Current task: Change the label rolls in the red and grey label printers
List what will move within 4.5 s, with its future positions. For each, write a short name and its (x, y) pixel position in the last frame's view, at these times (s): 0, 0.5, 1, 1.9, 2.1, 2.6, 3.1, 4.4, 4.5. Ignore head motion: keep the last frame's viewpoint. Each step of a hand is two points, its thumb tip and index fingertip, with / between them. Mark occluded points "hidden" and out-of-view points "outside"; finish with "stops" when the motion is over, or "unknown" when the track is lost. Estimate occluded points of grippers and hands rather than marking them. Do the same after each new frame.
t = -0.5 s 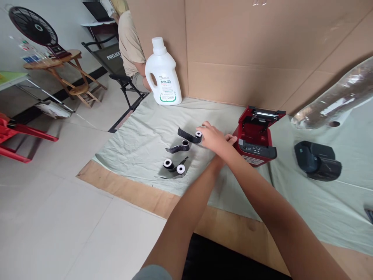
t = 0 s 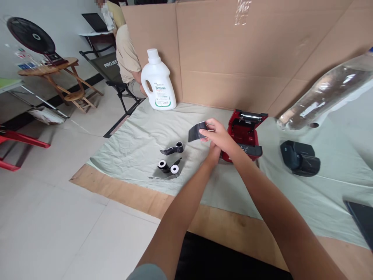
black label roll: (203, 130) (253, 134) (242, 139) hidden hidden hidden hidden hidden hidden
right hand: (199, 131)/(204, 128) (249, 136)/(255, 132) (240, 136)/(237, 134) (262, 131)/(261, 131) (259, 137)/(259, 134) (256, 144)/(253, 130) (257, 145)/(252, 131) (257, 144)/(254, 134) (255, 152)/(254, 138)

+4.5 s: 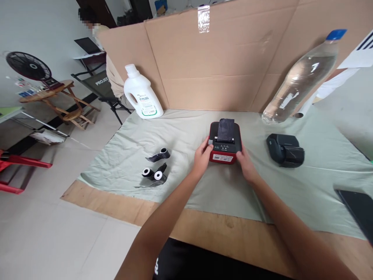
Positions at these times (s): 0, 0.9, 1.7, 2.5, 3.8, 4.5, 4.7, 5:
red label printer: (225, 142) (150, 128) stops
grey label printer: (286, 150) (286, 150) (286, 150) (230, 145) (223, 154) stops
left hand: (213, 144)/(213, 137) (139, 129)/(141, 123) (122, 136)/(116, 126) (220, 147)/(221, 140) (205, 160)/(216, 150) stops
right hand: (234, 150)/(235, 136) (152, 138)/(155, 127) (240, 144)/(246, 135) (221, 154)/(242, 140) (228, 155)/(237, 142) stops

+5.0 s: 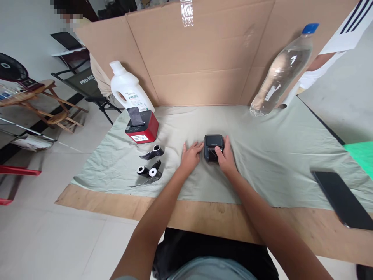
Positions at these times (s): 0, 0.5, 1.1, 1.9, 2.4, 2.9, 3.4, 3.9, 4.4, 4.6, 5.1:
black label roll: hidden hidden hidden hidden hidden (216, 138) (149, 153) (143, 152) (142, 158) (141, 155) (136, 158)
left hand: (196, 154)/(208, 144) (195, 154)/(208, 145) (197, 151)/(206, 142) (202, 137)/(200, 122) (214, 144)/(218, 142) (214, 141)/(217, 138) (149, 157)/(149, 152) (145, 155)/(142, 150) (143, 161)/(139, 156) (143, 158)/(138, 155) (140, 162)/(134, 157)
right hand: (215, 147)/(226, 135) (216, 147)/(226, 134) (222, 143)/(230, 134) (227, 140)/(232, 134) stops

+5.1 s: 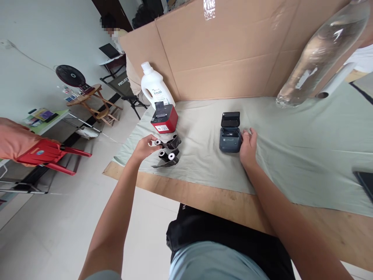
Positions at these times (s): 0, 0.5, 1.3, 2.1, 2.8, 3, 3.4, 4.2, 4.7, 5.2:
black label roll: (172, 158) (172, 158) (172, 158) (208, 147) (231, 131) (230, 130) (231, 131) hidden hidden hidden
left hand: (161, 146)/(157, 143) (160, 146)/(154, 143) (164, 158)/(162, 154) (204, 154)/(197, 143) (235, 150)/(235, 149) (237, 148)/(235, 148) (237, 148)/(236, 148) (232, 151)/(234, 148) (231, 153)/(235, 150) (231, 154)/(235, 151)
right hand: (246, 132)/(249, 127) (245, 132)/(248, 127) (245, 132)/(247, 127) (213, 154)/(206, 148) (234, 130)/(229, 127) (234, 132)/(229, 128) (232, 131)/(232, 129) (236, 116)/(234, 112) (233, 133)/(228, 128) (227, 136)/(232, 128)

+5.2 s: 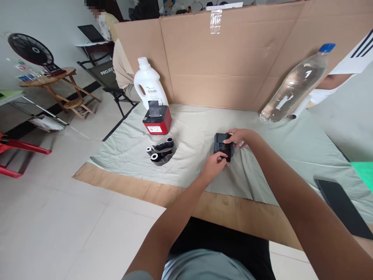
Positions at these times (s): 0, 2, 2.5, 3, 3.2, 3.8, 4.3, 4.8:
red label printer: (157, 120) (157, 120) (156, 120) (184, 106) (215, 131) (222, 143) stops
grey label printer: (223, 146) (283, 143) stops
left hand: (225, 160)/(228, 158) (157, 132)/(160, 128) (148, 119)/(151, 119) (172, 107)/(174, 101) (203, 131)/(201, 124) (210, 148)/(208, 136) (209, 148)/(209, 143) (209, 148)/(214, 143)
right hand: (221, 143)/(225, 135) (213, 132)/(214, 121) unknown

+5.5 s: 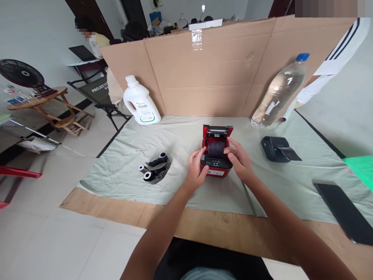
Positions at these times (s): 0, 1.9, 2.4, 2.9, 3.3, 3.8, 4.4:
black label roll: (216, 146) (153, 137) stops
black label roll: (142, 169) (142, 169) (142, 169) (134, 156) (224, 138) (216, 149) (216, 148)
right hand: (228, 153)/(226, 138) (154, 140)/(150, 137) (141, 153)/(138, 149) (136, 154)/(133, 153) (227, 141)/(221, 139) (221, 148)/(214, 146) (220, 146)/(215, 144)

